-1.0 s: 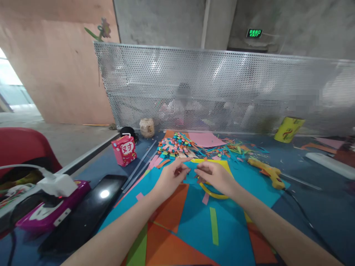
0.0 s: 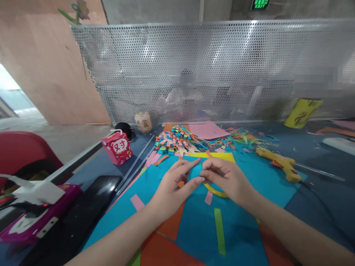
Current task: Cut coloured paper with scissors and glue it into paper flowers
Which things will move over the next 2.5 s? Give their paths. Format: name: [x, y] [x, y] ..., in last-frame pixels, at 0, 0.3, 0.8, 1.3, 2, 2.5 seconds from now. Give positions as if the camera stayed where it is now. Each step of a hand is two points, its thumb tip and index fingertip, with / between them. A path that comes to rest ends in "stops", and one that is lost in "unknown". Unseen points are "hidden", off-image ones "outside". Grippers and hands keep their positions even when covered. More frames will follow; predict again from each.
left hand: [202, 177]/[203, 159] [202, 180]/[202, 157] [194, 170]/[196, 170] [191, 166]/[191, 172] [195, 169]/[193, 173] [192, 171]/[191, 172]
right hand: [199, 172]/[204, 178] [198, 172]/[204, 180] [203, 169]/[215, 178] [208, 161]/[203, 160] [208, 165]/[212, 171] [209, 176]/[212, 167]

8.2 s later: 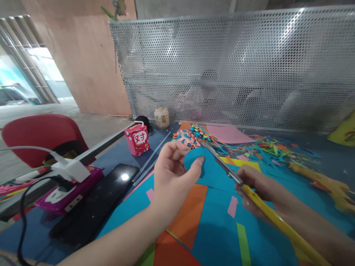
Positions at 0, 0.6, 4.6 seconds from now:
left hand: [204, 158]/[188, 153] [200, 154]/[187, 151] [205, 157]/[198, 158]
right hand: [234, 200]/[238, 190] [233, 193]/[246, 196] unknown

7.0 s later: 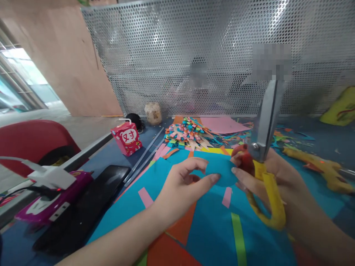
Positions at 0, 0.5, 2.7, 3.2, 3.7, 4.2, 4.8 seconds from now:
scissors with red and yellow handles: [247, 167] [259, 168] hidden hidden [235, 183] [233, 182] [227, 165]
round blue paper cutout: [219, 173] [223, 182] [192, 155] [191, 155] [188, 154] [185, 151] [186, 147]
left hand: [220, 177]/[215, 175] [226, 186]/[220, 192] [191, 157]/[185, 166] [189, 157]/[185, 167] [185, 154]/[178, 164] [181, 152]/[176, 161] [182, 147]/[181, 155]

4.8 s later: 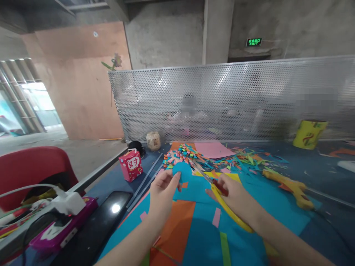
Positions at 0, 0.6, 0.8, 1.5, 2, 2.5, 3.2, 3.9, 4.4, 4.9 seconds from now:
scissors with red and yellow handles: [215, 187] [216, 183] [217, 182] [217, 181] [213, 185] [214, 186] [221, 181] [217, 187] [220, 183] [220, 184]
round blue paper cutout: [182, 172] [177, 168] [179, 171] [189, 189] [196, 188] [199, 192] [202, 187] [202, 192] [202, 190] [204, 194]
left hand: [179, 173]/[179, 179] [179, 170]/[175, 169] [179, 171]/[178, 167] [192, 180]/[194, 181] [197, 190]/[199, 181] [198, 201]/[205, 185] [202, 189]/[197, 177] [201, 188]/[198, 189] [201, 185]/[194, 188] [203, 191]/[198, 197]
right hand: [207, 189]/[220, 191] [215, 187]/[221, 181] [216, 186]/[221, 179] [208, 184]/[218, 183] [203, 192]/[212, 184] [203, 196]/[210, 185] [206, 189]/[215, 178] [204, 194]/[214, 184] [206, 189]/[217, 179] [207, 190]/[217, 180]

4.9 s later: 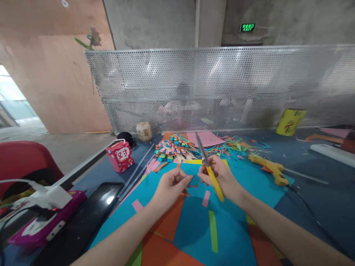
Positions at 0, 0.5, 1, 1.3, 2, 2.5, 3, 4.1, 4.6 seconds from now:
scissors with red and yellow handles: [209, 169] [211, 172] [210, 166] [205, 169] [211, 158] [209, 171] [206, 187] hidden hidden
round blue paper cutout: [194, 179] [197, 184] [190, 171] [185, 164] [173, 160] [167, 156] [172, 159] stops
left hand: [193, 176]/[188, 182] [196, 179]/[191, 186] [187, 168]/[184, 171] [184, 165]/[183, 168] [177, 162]/[177, 167] [169, 159]/[168, 168] [175, 164]/[178, 170] [176, 168]/[180, 166] [176, 168]/[179, 167]
right hand: [197, 175]/[207, 166] [198, 179]/[209, 167] [198, 171]/[208, 165] [195, 172]/[205, 171] [205, 164]/[213, 156] unknown

